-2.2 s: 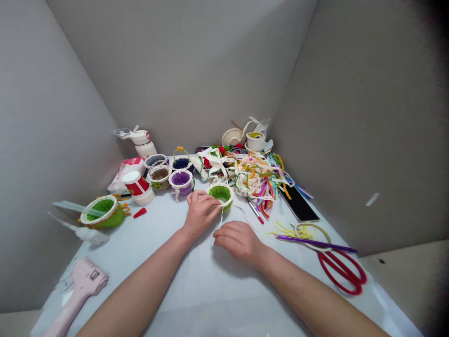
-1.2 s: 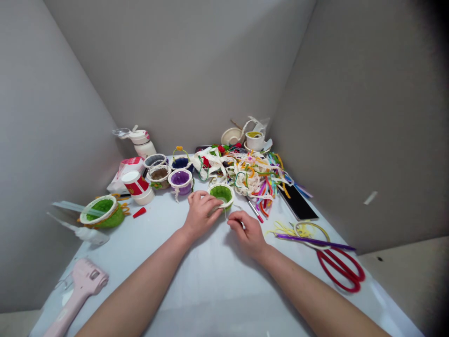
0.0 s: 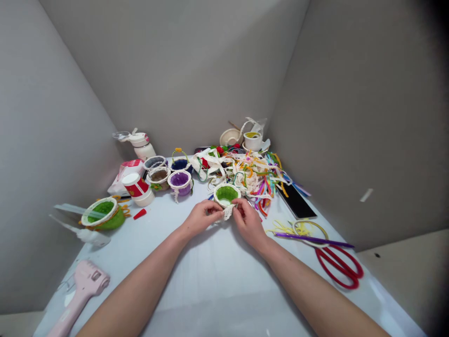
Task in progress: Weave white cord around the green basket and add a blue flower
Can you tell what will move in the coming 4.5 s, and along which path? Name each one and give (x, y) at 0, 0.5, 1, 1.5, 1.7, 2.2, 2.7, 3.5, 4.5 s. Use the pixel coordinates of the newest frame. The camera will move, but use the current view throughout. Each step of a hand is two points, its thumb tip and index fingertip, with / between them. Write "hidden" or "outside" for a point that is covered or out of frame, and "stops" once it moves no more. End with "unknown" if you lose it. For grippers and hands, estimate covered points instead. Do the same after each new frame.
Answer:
left hand: (223, 213)/(223, 214) (222, 210)/(221, 212) (215, 204)/(221, 205) (218, 207)/(222, 203) (220, 207)/(222, 203) (224, 206)/(225, 205) (229, 207)/(228, 206) stops

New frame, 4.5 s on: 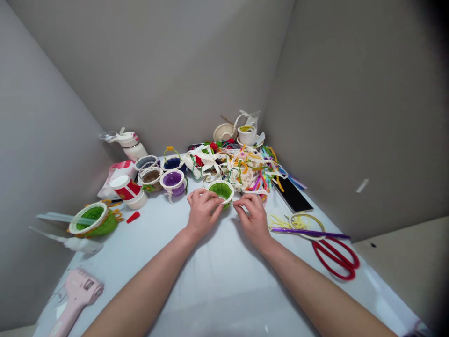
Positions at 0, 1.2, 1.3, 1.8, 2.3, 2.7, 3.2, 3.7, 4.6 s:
thin white cord: (229, 203) (228, 203) (228, 203) (227, 203) (228, 202) (226, 203) (225, 201) (224, 200) (229, 192)
right hand: (237, 205)/(234, 206) (234, 206)/(232, 209) (234, 206)/(232, 209) (233, 206)/(230, 210) (227, 203)/(235, 202) (227, 197)/(227, 201) (226, 194)/(225, 198) (223, 192)/(220, 195) (234, 170)/(234, 175)

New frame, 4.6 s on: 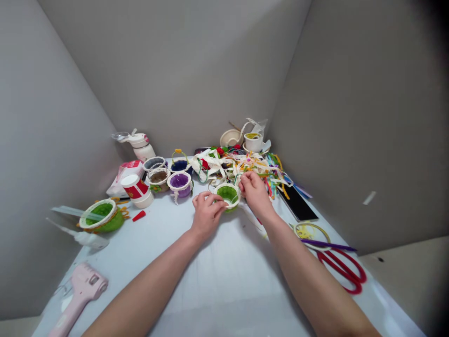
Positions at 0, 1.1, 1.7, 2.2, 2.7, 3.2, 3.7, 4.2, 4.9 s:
thin white cord: (235, 197) (233, 197) (232, 203) (233, 204) (233, 205) (233, 205) (232, 205) (230, 204) (227, 204)
right hand: (241, 175)/(241, 180) (237, 192)/(234, 195) (236, 196)/(234, 202) (235, 197)/(234, 205) (234, 198)/(234, 205) (234, 198)/(233, 204) (232, 200)/(231, 206) (233, 198)/(225, 199) (230, 209)/(225, 209)

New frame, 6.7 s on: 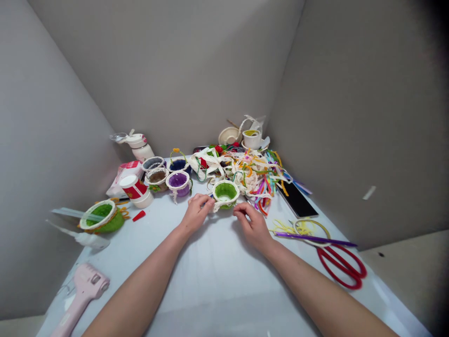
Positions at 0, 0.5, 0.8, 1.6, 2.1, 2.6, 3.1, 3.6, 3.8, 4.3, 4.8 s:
left hand: (213, 200)/(214, 207) (215, 199)/(217, 195) (217, 199)/(220, 200) (218, 201)/(224, 200) (216, 204)/(223, 202) (223, 207)/(223, 205) (224, 206)/(226, 204) stops
right hand: (237, 212)/(234, 213) (235, 212)/(232, 213) (233, 211)/(230, 208) (231, 207)/(228, 204) (233, 207)/(229, 209) (231, 207)/(228, 207) (231, 206)/(229, 202) (232, 205)/(229, 206) (236, 206)/(235, 197) (240, 205)/(236, 206) (236, 207)/(233, 208)

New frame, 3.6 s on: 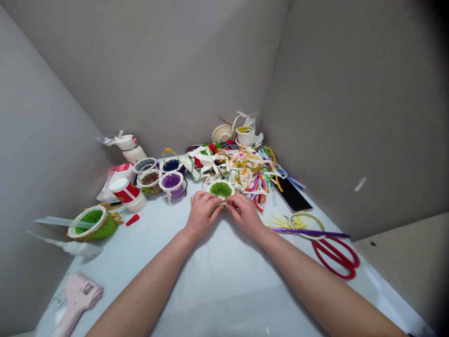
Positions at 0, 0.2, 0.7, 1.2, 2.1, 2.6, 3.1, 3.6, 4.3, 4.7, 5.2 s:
thin white cord: (224, 201) (228, 200) (227, 202) (226, 203) (225, 203) (227, 202) (222, 201) (221, 200) (219, 189) (220, 192) (220, 198)
left hand: (223, 206)/(223, 203) (223, 205)/(223, 204) (221, 203)/(222, 202) (222, 204)/(222, 203) (223, 205)/(222, 204) (223, 206)/(224, 205) (221, 204)/(222, 203) (217, 201)/(219, 201) (216, 202)/(217, 203) (214, 204)/(215, 198) (215, 203)/(216, 202)
right hand: (227, 204)/(224, 205) (231, 205)/(230, 196) (235, 203)/(231, 205) (231, 205)/(228, 207) (230, 207)/(227, 209) (226, 203)/(235, 202) (221, 194)/(222, 199) (220, 189)/(218, 194) (218, 174)/(219, 181) (222, 185)/(217, 187) (223, 192)/(219, 195)

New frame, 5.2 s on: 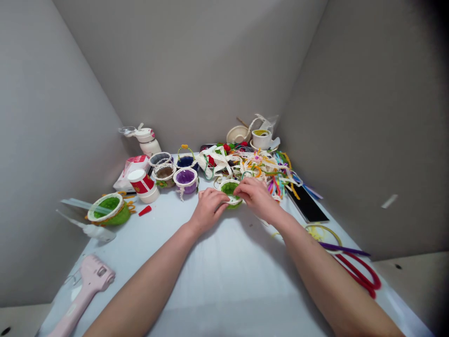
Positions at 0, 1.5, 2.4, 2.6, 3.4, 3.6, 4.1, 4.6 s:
thin white cord: (234, 198) (232, 202) (230, 200) (230, 200) (232, 208) (234, 209) (236, 205) (238, 204)
left hand: (228, 203)/(230, 202) (228, 202)/(228, 202) (227, 201)/(228, 202) (226, 201)/(228, 202) (228, 204)/(229, 199) (223, 204)/(225, 193) (220, 200)/(221, 203) (222, 201)/(224, 194)
right hand: (237, 193)/(233, 196) (232, 195)/(231, 202) (232, 205)/(228, 205) (231, 206)/(226, 207) (231, 225)/(226, 227) (236, 218)/(233, 219) (242, 206)/(241, 208) (243, 205)/(242, 207)

